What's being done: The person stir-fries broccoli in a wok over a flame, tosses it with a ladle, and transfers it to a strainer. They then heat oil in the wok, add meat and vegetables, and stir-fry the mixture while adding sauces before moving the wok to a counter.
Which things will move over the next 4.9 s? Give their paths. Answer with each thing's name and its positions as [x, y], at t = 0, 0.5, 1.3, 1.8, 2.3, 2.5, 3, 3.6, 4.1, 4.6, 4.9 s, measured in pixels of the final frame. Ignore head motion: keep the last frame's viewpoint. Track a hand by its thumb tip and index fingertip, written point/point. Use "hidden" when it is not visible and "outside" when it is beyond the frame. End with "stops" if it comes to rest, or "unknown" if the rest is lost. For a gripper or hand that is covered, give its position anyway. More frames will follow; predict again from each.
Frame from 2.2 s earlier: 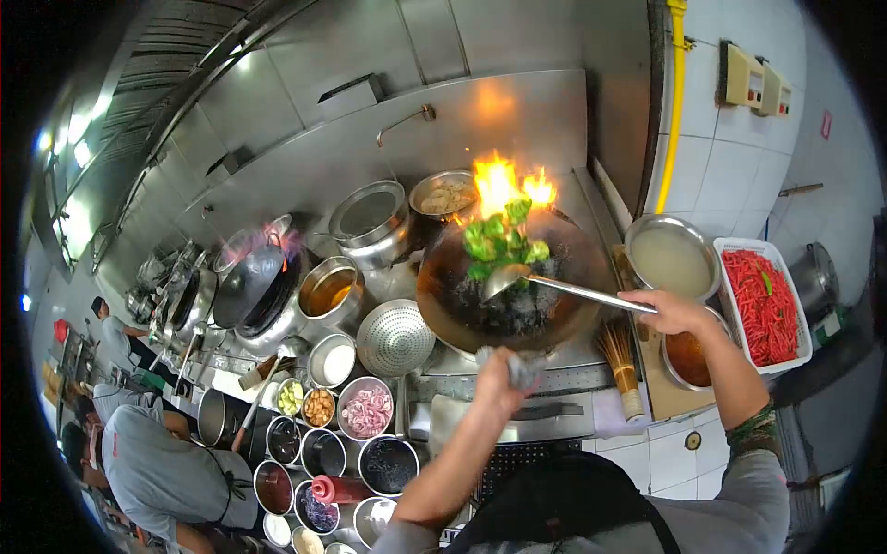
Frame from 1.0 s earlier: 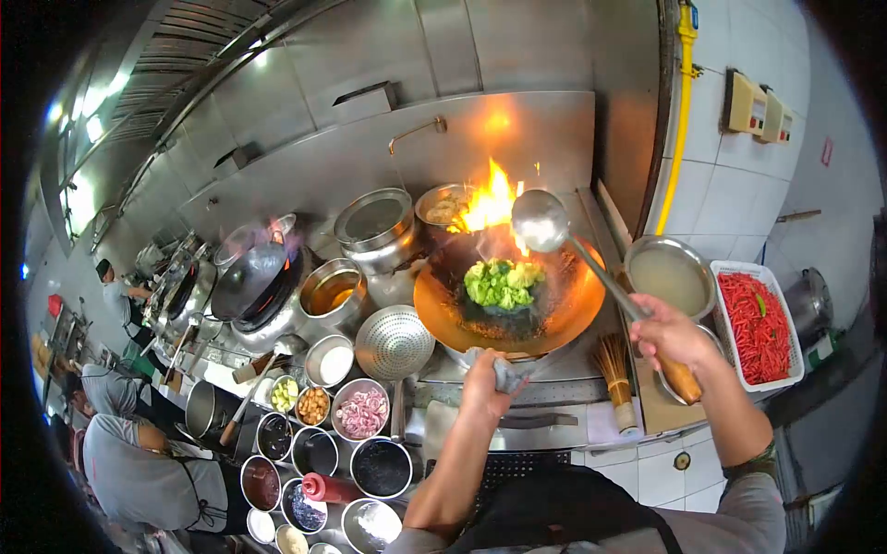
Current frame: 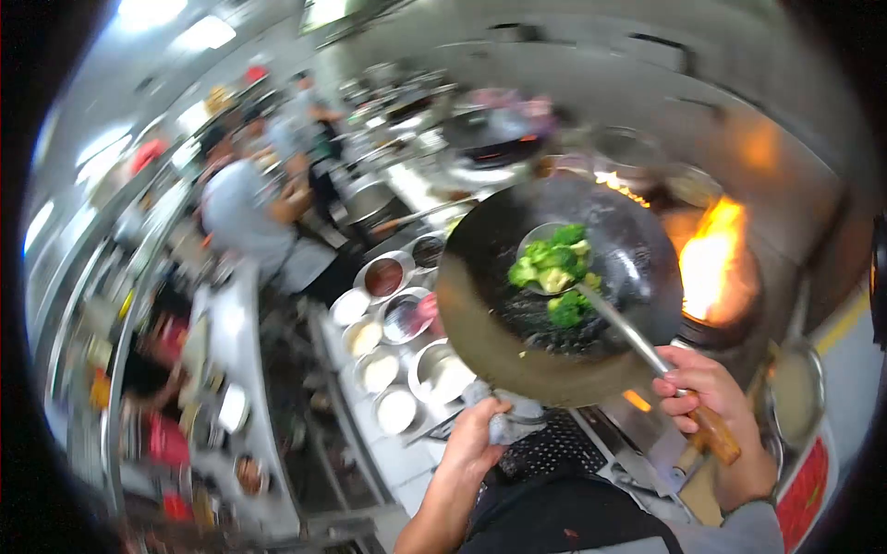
large black wok: [559, 289] [282, 429] [260, 420] [253, 414] [231, 416] [241, 405] [279, 407] [269, 425] [264, 436] [488, 387] [636, 318]
steel ladle with wooden handle: [624, 330] [291, 452] [169, 426] [185, 412] [237, 399] [241, 419] [206, 426] [173, 402] [210, 437] [553, 465] [761, 378]
grey cloth: [507, 415] [300, 537] [260, 499] [250, 482] [228, 476] [232, 460] [255, 471] [257, 494] [279, 541] [395, 518] [567, 408]
broccoli florets: [553, 263] [257, 406] [175, 420] [202, 434] [202, 434] [202, 434] [202, 434] [202, 434] [202, 434] [202, 434] hidden
left hand: [504, 401]/[512, 393] [294, 528]/[297, 518] [254, 490]/[260, 485] [246, 474]/[250, 471] [229, 470]/[227, 466] [232, 455]/[231, 453] [252, 460]/[259, 458] [254, 485]/[261, 480] [274, 536]/[279, 538] [394, 505]/[406, 492] [580, 394]/[585, 389]
right hand: [671, 378]/[651, 357] [337, 459]/[317, 455] [179, 422]/[180, 420] [202, 417]/[194, 405] [253, 416]/[253, 401] [255, 437]/[258, 427] [216, 432]/[220, 429] [185, 407]/[183, 400] [244, 476]/[239, 449] [580, 552]/[574, 496] [753, 464]/[754, 421]

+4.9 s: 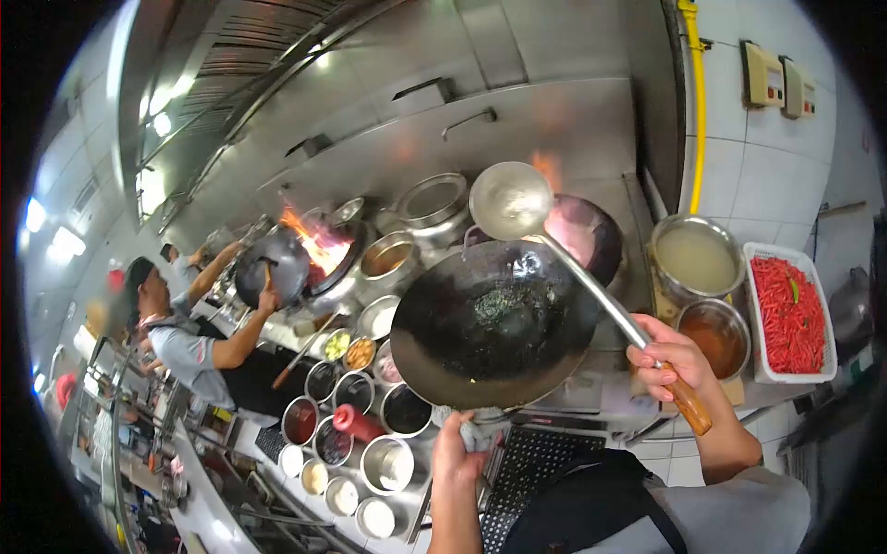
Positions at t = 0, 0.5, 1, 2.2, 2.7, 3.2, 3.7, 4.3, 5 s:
large black wok: [493, 325] [541, 250] stops
steel ladle with wooden handle: [593, 288] [606, 185] [489, 188] [590, 196] [573, 193] [451, 199] [441, 199] [522, 194] [683, 217]
grey cloth: [464, 427] [533, 307] [504, 345] [466, 379] stops
left hand: [466, 410]/[472, 404] [531, 290]/[534, 288] [497, 325]/[503, 328] [531, 304]/[516, 285] [554, 295]/[542, 277] [383, 390]/[375, 379] [341, 418]/[339, 411] [411, 379]/[406, 368] [484, 333]/[496, 305]
right hand: [650, 347]/[624, 320] [634, 225]/[623, 214] [500, 207]/[499, 198] [606, 209]/[604, 201] [607, 230]/[605, 214] [442, 217]/[442, 213] [427, 205]/[428, 205] [521, 183]/[523, 186] [724, 279]/[718, 244]

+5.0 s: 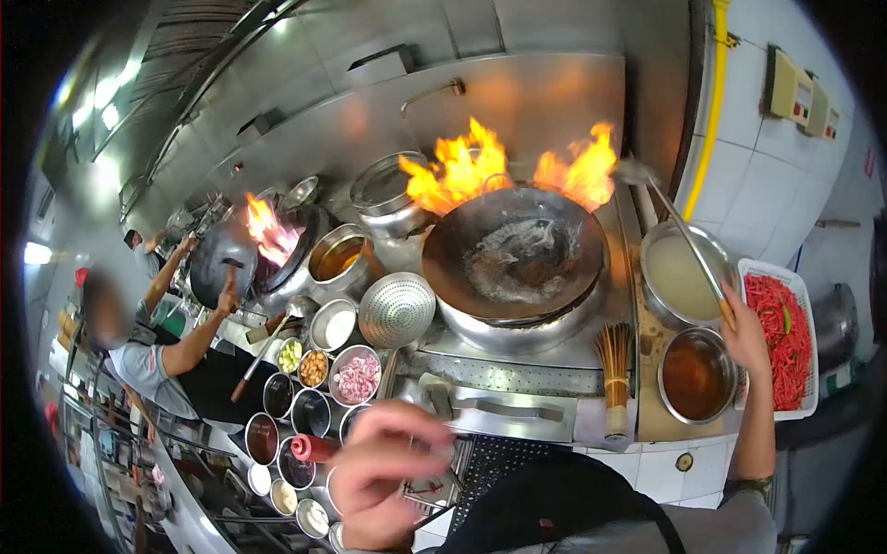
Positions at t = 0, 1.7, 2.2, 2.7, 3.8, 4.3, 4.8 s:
steel ladle with wooden handle: [682, 233] [696, 268] stops
grey cloth: [431, 399] [431, 399] [431, 399] [431, 399] [431, 399] [418, 402] [499, 341]
bamboo wok brush: [614, 378] hidden [508, 255] [532, 241] [519, 242] [546, 224] [568, 240]

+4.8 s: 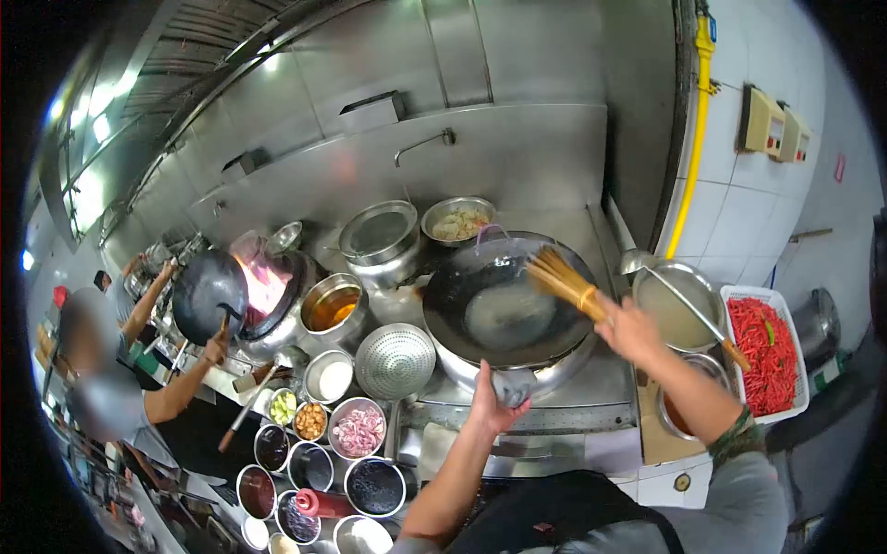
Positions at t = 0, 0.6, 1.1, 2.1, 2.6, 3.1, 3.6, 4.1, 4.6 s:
large black wok: [510, 301] [508, 304] [413, 262] [401, 170] [426, 239] [509, 274] [495, 315] [507, 305] [510, 300]
grey cloth: [511, 386] [499, 391] [418, 326] [403, 202] [400, 284] [444, 346] [456, 392] [486, 381] [459, 434]
bamboo wok brush: [568, 287] [631, 354] [624, 378] [615, 376] [633, 367] [618, 263] [599, 301] [619, 360] [617, 386]
left hand: [493, 361]/[511, 368] [492, 370]/[498, 368] [410, 305]/[418, 305] [412, 202]/[392, 203] [392, 260]/[405, 262] [469, 349]/[463, 334] [470, 384]/[467, 376] [489, 365]/[495, 363] [456, 419]/[454, 409]
right hand: [602, 325]/[602, 295] [643, 408]/[652, 385] [631, 435]/[641, 416] [621, 429]/[632, 413] [630, 426]/[641, 411] [618, 311]/[630, 295] [612, 326]/[614, 311] [621, 410]/[633, 384] [532, 500]/[524, 498]

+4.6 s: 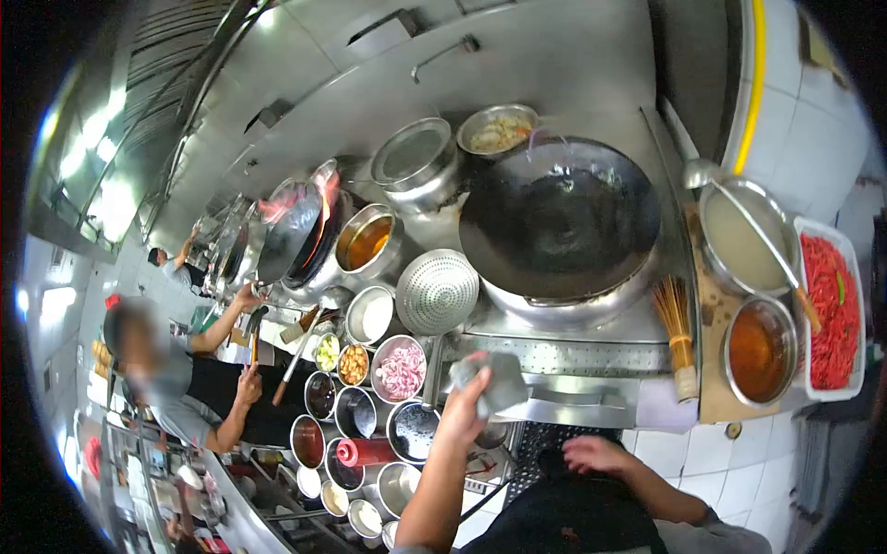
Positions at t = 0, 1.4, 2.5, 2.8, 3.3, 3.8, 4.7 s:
large black wok: [560, 220] [560, 220] [560, 220] [560, 220] [560, 212] [560, 239] [558, 224]
steel ladle with wooden handle: [758, 235] [758, 235] [758, 235] [758, 235] [758, 235] [755, 230] [415, 240]
grey cloth: [493, 384] [480, 379] [471, 393] stops
bamboo wok brush: [678, 337] [680, 328] [603, 135] [568, 237] [674, 304] [666, 342] [666, 342]
left hand: [487, 370]/[490, 354] [499, 385]/[454, 364] [586, 319]/[579, 290] [584, 325]/[576, 290] [580, 305]/[571, 307] [581, 322]/[568, 319] [482, 449]/[466, 422]
right hand: [577, 451]/[570, 446] [679, 380]/[697, 350] [619, 187]/[616, 169] [602, 239]/[591, 222] [665, 367]/[690, 336] [791, 299]/[795, 279] [424, 293]/[420, 263]

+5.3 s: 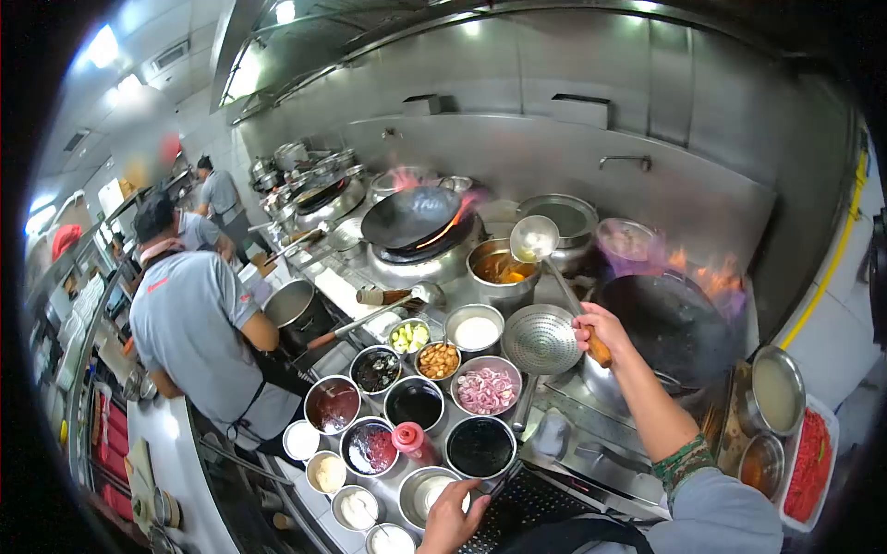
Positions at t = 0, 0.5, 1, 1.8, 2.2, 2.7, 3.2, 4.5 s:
steel ladle with wooden handle: [564, 288] [681, 337] [605, 398] [416, 489] [413, 502] [408, 497] [548, 408] [786, 429]
small steel meat bowl: hidden hidden outside outside outside [274, 490] [476, 368] [658, 289]
left hand: [493, 499]/[482, 483] [543, 522]/[535, 511] outside/[501, 553] outside outside [280, 512]/[279, 510] [448, 395]/[449, 392] [637, 302]/[632, 304]
right hand: [580, 318]/[579, 303] [700, 389]/[703, 360] [710, 398]/[712, 381] outside/[436, 538] outside/[428, 541] outside/[424, 540] [596, 518]/[598, 475] [771, 469]/[784, 452]

